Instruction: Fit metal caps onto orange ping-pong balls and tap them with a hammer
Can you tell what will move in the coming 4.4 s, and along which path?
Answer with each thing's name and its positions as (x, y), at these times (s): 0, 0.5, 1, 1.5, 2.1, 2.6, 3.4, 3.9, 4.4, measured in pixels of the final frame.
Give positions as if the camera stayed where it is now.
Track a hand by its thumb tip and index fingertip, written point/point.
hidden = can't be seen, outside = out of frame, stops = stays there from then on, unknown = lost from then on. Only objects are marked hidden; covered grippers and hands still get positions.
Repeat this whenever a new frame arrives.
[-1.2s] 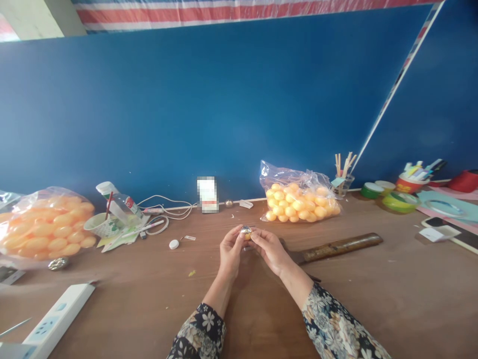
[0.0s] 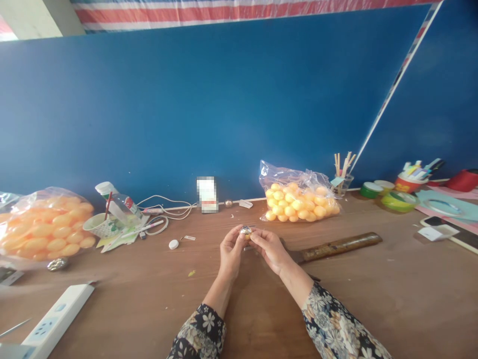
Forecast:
right hand: (252, 236)/(249, 237) (251, 236)/(250, 238) (251, 234)/(252, 235) (248, 237)/(251, 236) (248, 237)/(250, 229) stops

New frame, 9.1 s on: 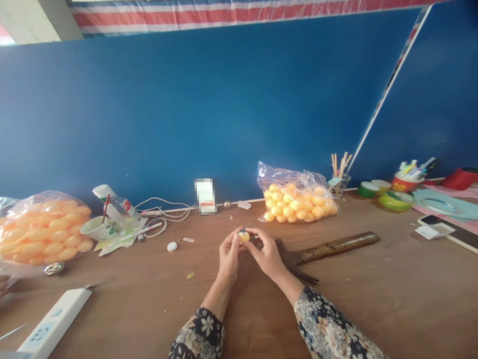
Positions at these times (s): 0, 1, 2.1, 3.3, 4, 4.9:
orange ping-pong ball with metal caps: (244, 235) (228, 232) (231, 234) (240, 251) (252, 259) (254, 259)
claw hammer with wooden handle: (325, 249) (325, 249) (325, 249) (336, 317) (327, 355) (329, 352)
left hand: (239, 235)/(241, 229) (221, 231)/(228, 231) (224, 231)/(231, 231) (236, 253)/(236, 244) (251, 262)/(249, 249) (257, 266)/(250, 248)
right hand: (246, 242)/(246, 231) (257, 238)/(255, 242) (253, 241)/(251, 244) (322, 314)/(314, 310) (298, 318)/(298, 329) (304, 317)/(304, 330)

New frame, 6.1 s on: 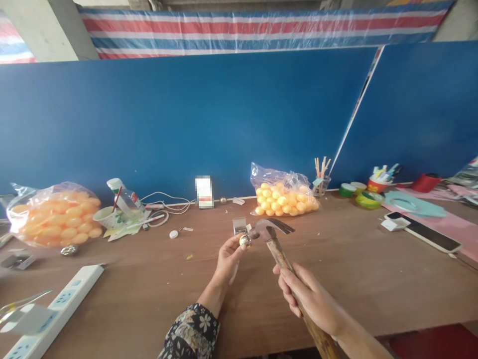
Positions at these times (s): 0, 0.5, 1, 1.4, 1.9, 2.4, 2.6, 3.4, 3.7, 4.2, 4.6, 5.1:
orange ping-pong ball with metal caps: (244, 241) (243, 246) (244, 245) (244, 245) (242, 242) (243, 244) (244, 246) (228, 235) stops
claw hammer with wooden handle: (296, 290) (294, 290) (290, 290) (292, 289) (296, 287) (297, 288) (294, 288) (317, 264) (324, 264) (311, 252) stops
left hand: (246, 247)/(243, 236) (243, 247)/(242, 239) (242, 244)/(243, 239) (239, 240)/(245, 243) (236, 239)/(245, 242) (237, 240)/(246, 242) (239, 241)/(247, 244) (223, 234)/(229, 230) stops
right hand: (280, 269)/(277, 278) (280, 271)/(276, 279) (280, 272)/(274, 280) (281, 271)/(274, 278) (281, 268)/(274, 276) (282, 268)/(274, 276) (281, 271)/(274, 278) (296, 253)/(300, 255) (299, 252)/(302, 253) (291, 244)/(292, 242) (249, 229)/(249, 232) (244, 232)/(241, 232)

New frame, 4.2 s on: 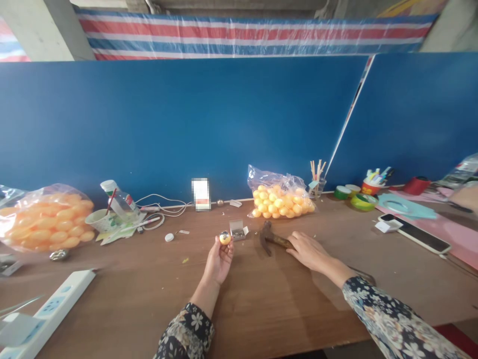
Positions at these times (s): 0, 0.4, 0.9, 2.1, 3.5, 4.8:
orange ping-pong ball with metal caps: (225, 237) (225, 238) (226, 236) (231, 237) (237, 241) (239, 242)
left hand: (220, 238)/(226, 236) (220, 239)/(226, 236) (221, 237)/(227, 234) (226, 238)/(231, 235) (234, 243)/(234, 236) (238, 244)/(237, 237)
right hand: (288, 247)/(289, 244) (247, 232)/(246, 234) (241, 235)/(238, 235) (237, 229)/(236, 231) (243, 243)/(244, 244) (245, 243)/(245, 245)

